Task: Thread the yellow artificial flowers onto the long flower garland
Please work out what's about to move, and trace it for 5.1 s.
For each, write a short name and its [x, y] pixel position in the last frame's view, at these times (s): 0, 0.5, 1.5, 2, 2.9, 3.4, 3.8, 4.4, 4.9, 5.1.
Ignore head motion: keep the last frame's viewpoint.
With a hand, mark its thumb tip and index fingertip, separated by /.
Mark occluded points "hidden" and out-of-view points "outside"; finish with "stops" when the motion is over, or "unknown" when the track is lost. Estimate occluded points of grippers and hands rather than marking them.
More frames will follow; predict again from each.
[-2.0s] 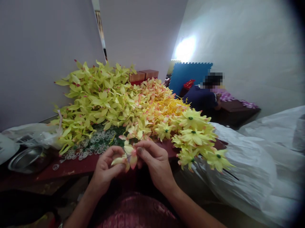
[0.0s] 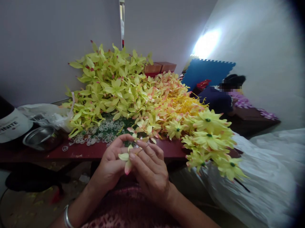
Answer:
small yellow-pink artificial flower: [127, 159] [126, 148] [127, 160] [126, 154] [124, 155] [130, 164] [128, 164] [125, 153] [128, 138] [124, 127]
left hand: [136, 165]/[134, 141] [128, 152]/[130, 131] [134, 163]/[131, 140] [130, 154]/[124, 144] [124, 147]/[121, 142] [129, 155]/[128, 148] [126, 152]/[124, 146] [129, 142]/[125, 137] [131, 136]/[125, 130] [129, 127]/[122, 120]
right hand: [137, 168]/[128, 158] [147, 158]/[143, 143] [125, 153]/[127, 150] [132, 146]/[131, 150] [133, 162]/[130, 162] [132, 151]/[131, 146] [132, 151]/[130, 151] [128, 159]/[123, 147] [137, 150]/[131, 142] [156, 139]/[149, 130]

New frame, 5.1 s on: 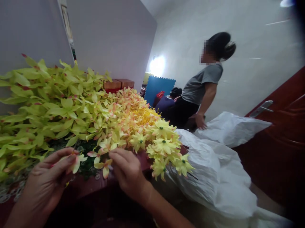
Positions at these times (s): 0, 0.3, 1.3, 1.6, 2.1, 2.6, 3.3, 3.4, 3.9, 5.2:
small yellow-pink artificial flower: [77, 161] [82, 136] [87, 133] [90, 137] [91, 164] [95, 177] [88, 191] [87, 195] [87, 195] [72, 207]
yellow fabric petal layer: hidden hidden hidden hidden [110, 129] [100, 151] [90, 183] [89, 186] [88, 191] [73, 204]
left hand: [82, 158]/[74, 152] [88, 132]/[81, 129] [88, 128]/[87, 125] [91, 130]/[91, 129] [94, 151]/[94, 152] [97, 161]/[97, 166] [95, 185]/[89, 171] [94, 189]/[88, 174] [93, 194]/[84, 178] [74, 209]/[65, 194]
right hand: [116, 164]/[106, 156] [121, 151]/[112, 146] [119, 136]/[115, 133] [111, 137]/[110, 140] [118, 124]/[117, 127] [114, 151]/[110, 150] [112, 194]/[99, 204] [115, 197]/[101, 204] [111, 202]/[100, 195] [86, 212]/[77, 207]

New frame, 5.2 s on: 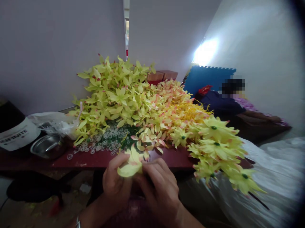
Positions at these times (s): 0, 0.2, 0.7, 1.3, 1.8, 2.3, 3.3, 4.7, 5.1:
small yellow-pink artificial flower: [131, 167] [131, 166] [133, 165] [135, 159] [130, 159] [129, 158] [103, 158] [119, 166] [122, 167]
yellow fabric petal layer: [131, 165] [131, 165] [133, 163] [135, 158] [129, 158] [128, 156] [103, 158] [119, 166] [122, 168]
clear plastic spacer ring: hidden hidden hidden hidden hidden hidden hidden [129, 143] [127, 150]
left hand: [129, 170]/[125, 157] [131, 169]/[124, 156] [131, 166]/[128, 157] [139, 162]/[132, 154] [138, 160]/[132, 154] [137, 161]/[125, 139] [105, 150]/[100, 149] [123, 156]/[118, 156] [126, 156]/[121, 157]
right hand: [142, 174]/[139, 167] [143, 172]/[141, 164] [152, 162]/[146, 151] [149, 170]/[143, 161] [140, 170]/[136, 157] [138, 169]/[134, 158] [128, 134]/[124, 136] [129, 147]/[128, 141] [127, 154]/[126, 150]

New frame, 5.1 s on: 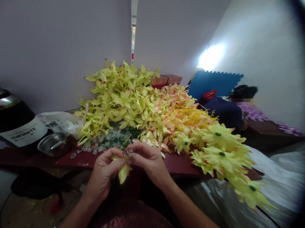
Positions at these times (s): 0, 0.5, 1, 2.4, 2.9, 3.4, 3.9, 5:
small yellow-pink artificial flower: [123, 169] [122, 161] [114, 156] [110, 160] [129, 160] [129, 158] [128, 157] [130, 159]
yellow fabric petal layer: [123, 170] [122, 161] [114, 156] [110, 159] [128, 161] [129, 160] stops
large yellow fabric petal layer: hidden hidden hidden hidden hidden hidden [147, 117] [149, 160]
left hand: [128, 159]/[123, 159] [127, 159]/[120, 149] [124, 163]/[116, 145] [109, 151]/[113, 143] [132, 148]/[129, 149] [133, 148]/[128, 149] [129, 148]/[126, 147] [138, 166]/[132, 147]
right hand: [129, 157]/[128, 152] [135, 158]/[131, 145] [122, 166]/[117, 151] [120, 174]/[111, 161] [163, 138]/[156, 130] [151, 122]/[146, 122] [156, 113]/[158, 116] [157, 143]/[157, 142]

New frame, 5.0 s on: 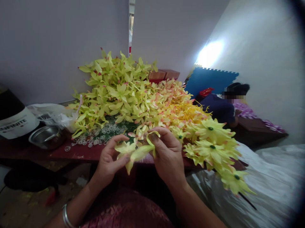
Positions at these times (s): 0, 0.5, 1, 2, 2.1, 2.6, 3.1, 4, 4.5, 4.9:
large yellow fabric petal layer: [142, 151] [130, 150] [126, 151] stops
left hand: [132, 157]/[127, 139] [132, 158]/[126, 141] [128, 161]/[121, 141] [129, 158]/[122, 139] [129, 159]/[123, 140] [131, 159]/[123, 140] [125, 160]/[123, 144] [129, 156]/[121, 140] stops
right hand: [151, 135]/[151, 134] [136, 139]/[135, 141] [137, 149]/[136, 135] [135, 155]/[133, 143] [135, 155]/[133, 144] [139, 154]/[136, 147] [132, 160]/[132, 149] [135, 153]/[134, 147] [135, 157]/[131, 151] [134, 160]/[130, 152]

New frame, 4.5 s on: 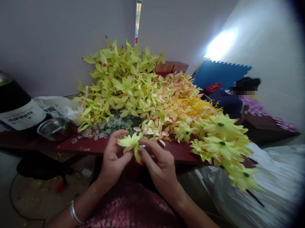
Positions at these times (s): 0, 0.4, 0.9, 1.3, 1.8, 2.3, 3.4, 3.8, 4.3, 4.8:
small yellow-pink artificial flower: [132, 145] [132, 146] [135, 151] [135, 153] [133, 153] [133, 155] [132, 152] [131, 154] [130, 150] [132, 149]
large yellow fabric petal layer: [132, 143] [133, 145] [137, 149] [136, 151] [134, 152] [133, 154] [132, 150] [131, 152] [130, 148] [132, 148]
left hand: [136, 151]/[127, 134] [136, 152]/[128, 135] [140, 157]/[133, 137] [141, 161]/[135, 138] [141, 158]/[133, 135] [140, 159]/[133, 134] [138, 159]/[130, 131] [137, 159]/[130, 132] [138, 157]/[129, 133] [138, 156]/[130, 134]
right hand: [142, 151]/[138, 145] [142, 153]/[138, 146] [149, 156]/[144, 147] [146, 157]/[142, 153] [144, 156]/[140, 150] [145, 156]/[139, 152] [146, 158]/[140, 152] [143, 158]/[138, 156] [142, 156]/[139, 145] [149, 154]/[142, 146]

